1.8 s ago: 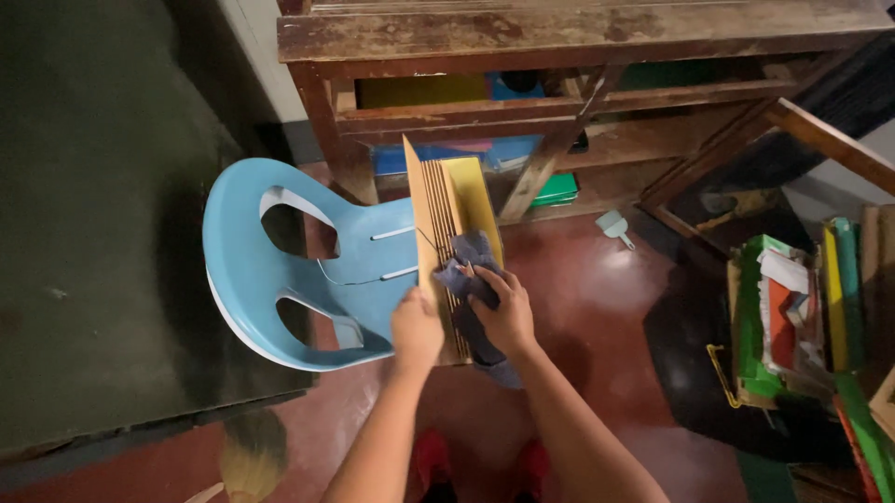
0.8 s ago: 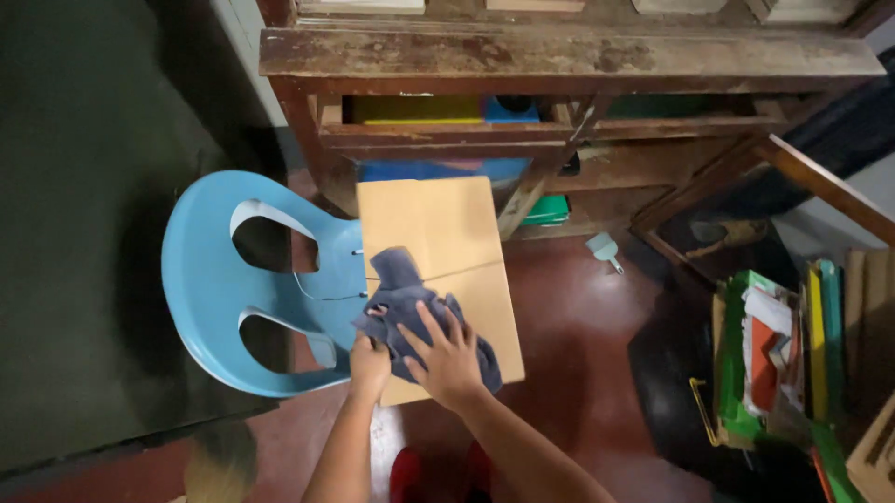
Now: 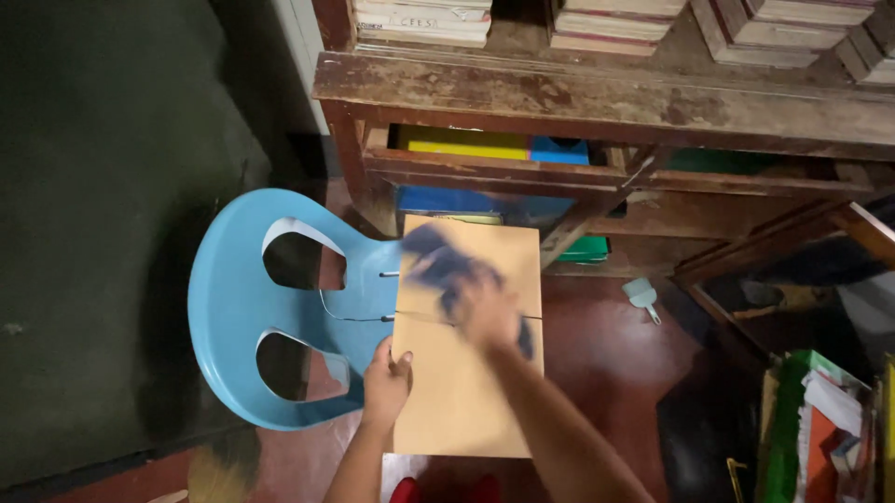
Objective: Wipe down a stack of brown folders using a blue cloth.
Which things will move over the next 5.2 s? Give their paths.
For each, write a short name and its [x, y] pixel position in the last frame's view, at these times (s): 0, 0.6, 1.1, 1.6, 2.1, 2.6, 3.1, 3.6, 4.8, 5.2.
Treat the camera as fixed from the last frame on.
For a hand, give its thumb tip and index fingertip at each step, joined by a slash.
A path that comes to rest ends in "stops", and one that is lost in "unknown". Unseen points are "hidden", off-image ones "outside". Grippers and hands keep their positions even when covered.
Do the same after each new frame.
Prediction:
dark blue cloth: [454, 277] [441, 343] [457, 319] [578, 304] [565, 316] [467, 284] [384, 303] [561, 265] [504, 301] [468, 334]
brown folder with elastic cord: [466, 328] [462, 320] [490, 319] [513, 290] [445, 330] [459, 338] [461, 333] [456, 325] [462, 327] [491, 326]
left hand: [405, 360]/[397, 339] [409, 359]/[398, 339] [411, 339]/[430, 336] [446, 326]/[445, 313] [395, 380]/[377, 340] [401, 366]/[394, 340] [396, 359]/[387, 341] [394, 356]/[386, 335] [401, 358]/[396, 340] [440, 358]/[439, 337]
right hand: [460, 304]/[461, 275] [458, 387]/[457, 369] [443, 369]/[476, 321] [537, 362]/[577, 319] [528, 353]/[564, 330] [467, 326]/[458, 291] [406, 330]/[384, 302] [545, 294]/[551, 269] [511, 341]/[514, 316] [448, 382]/[485, 324]

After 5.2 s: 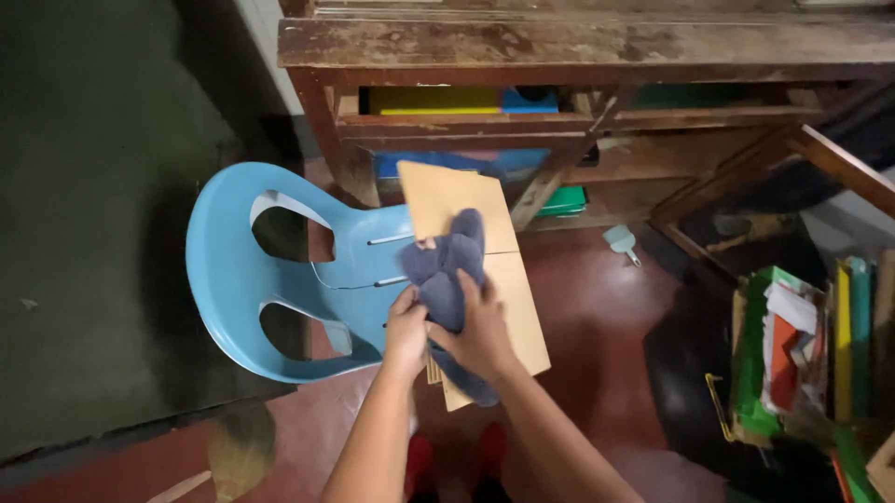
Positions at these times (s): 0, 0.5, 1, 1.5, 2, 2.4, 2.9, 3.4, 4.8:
dark blue cloth: [450, 279] [560, 291] [657, 339] [644, 415] outside outside outside outside [502, 304]
brown folder with elastic cord: [473, 272] [539, 266] [527, 272] [573, 295] [805, 382] outside outside outside hidden
left hand: [427, 306]/[425, 287] [502, 306]/[508, 287] [427, 301]/[429, 294] [475, 318]/[474, 307] [676, 392]/[680, 359] outside outside outside [470, 345]/[458, 314]
right hand: [434, 324]/[466, 270] [529, 332]/[575, 278] [630, 339]/[663, 330] [647, 395]/[668, 374] outside/[837, 493] outside outside outside [508, 352]/[492, 321]

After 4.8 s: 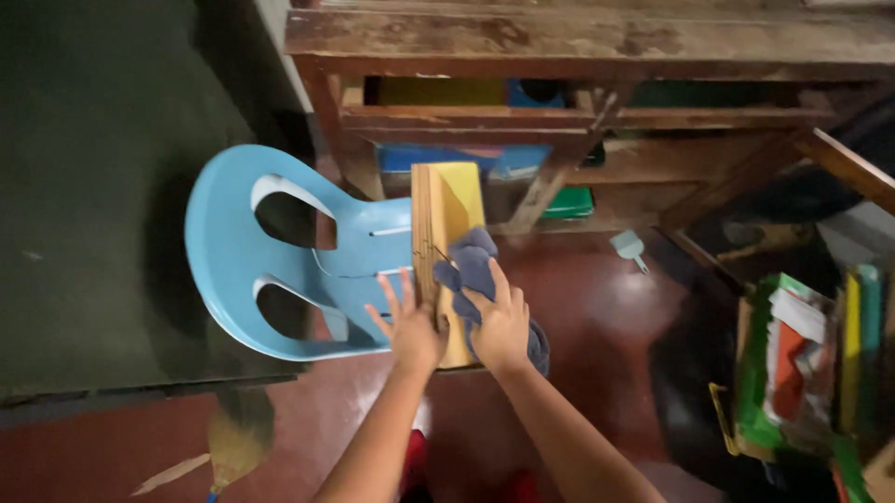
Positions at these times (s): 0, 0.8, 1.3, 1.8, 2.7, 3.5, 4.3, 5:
dark blue cloth: [473, 277] [468, 296] [466, 295] [469, 289] [517, 265] [505, 176] [520, 225] [540, 220]
brown folder with elastic cord: [439, 251] [445, 247] [443, 248] [424, 234] [451, 258] [449, 264] [455, 257] [447, 210]
left hand: [441, 317]/[431, 287] [447, 308]/[437, 297] [444, 314]/[444, 296] [416, 281]/[414, 281] [397, 320]/[395, 310] [405, 290]/[381, 269] [407, 289]/[394, 270] [479, 263]/[490, 238]
right hand: [477, 324]/[462, 294] [456, 320]/[460, 296] [458, 329]/[457, 299] [464, 305]/[473, 276] [503, 316]/[513, 292] [494, 209]/[506, 192] [512, 243]/[518, 215] [497, 248]/[509, 239]

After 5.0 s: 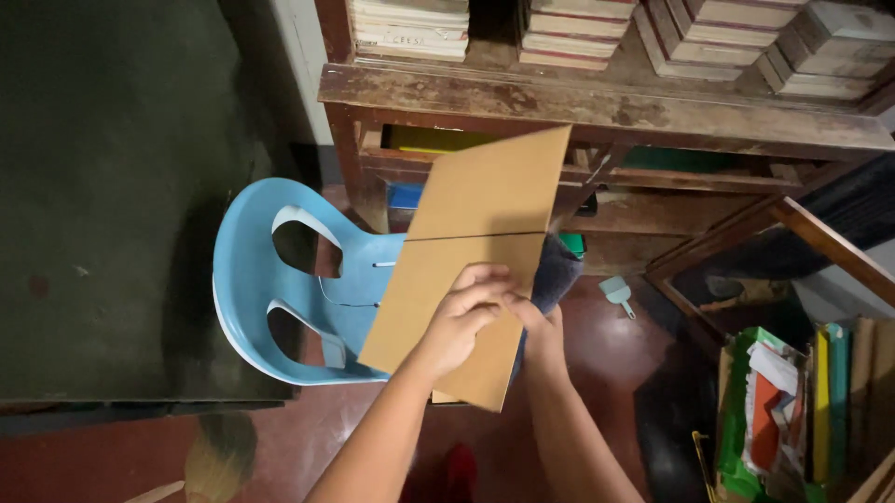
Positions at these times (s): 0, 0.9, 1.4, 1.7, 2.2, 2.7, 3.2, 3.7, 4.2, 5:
dark blue cloth: [554, 277] [413, 277] [501, 228] [397, 269] [480, 265] [558, 302] [456, 294] [487, 292] [563, 273] [420, 327]
brown folder with elastic cord: [468, 258] [446, 300] [446, 300] [447, 298] [450, 290] [454, 295] [448, 302] [490, 264] [480, 284] [432, 308]
left hand: [497, 311]/[509, 289] [384, 331]/[379, 318] [384, 330]/[379, 314] [381, 329]/[379, 325] [388, 331]/[392, 315] [393, 329]/[390, 316] [390, 342]/[387, 331] [446, 307]/[459, 292] [421, 314]/[422, 312] [377, 344]/[377, 334]
right hand: [512, 299]/[523, 291] [403, 334]/[406, 291] [492, 249]/[504, 236] [408, 312]/[400, 276] [466, 299]/[471, 273] [536, 314]/[556, 300] [461, 344]/[460, 307] [454, 317]/[493, 278] [528, 309]/[555, 282] [433, 366]/[429, 332]

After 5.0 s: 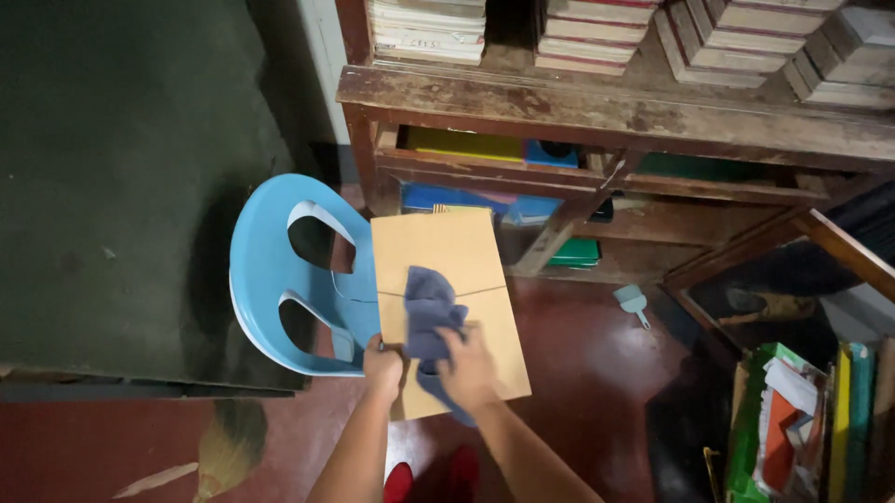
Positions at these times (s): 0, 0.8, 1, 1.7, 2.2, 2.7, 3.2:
dark blue cloth: [434, 324] [548, 384] [584, 411] outside outside outside outside
brown folder with elastic cord: [445, 307] [489, 318] [526, 335] outside outside outside outside
left hand: [392, 342]/[391, 332] [440, 334]/[432, 313] [469, 342]/[459, 317] outside/[783, 442] outside outside outside
right hand: [446, 362]/[442, 329] [539, 364]/[563, 354] [577, 382]/[602, 381] outside outside outside outside

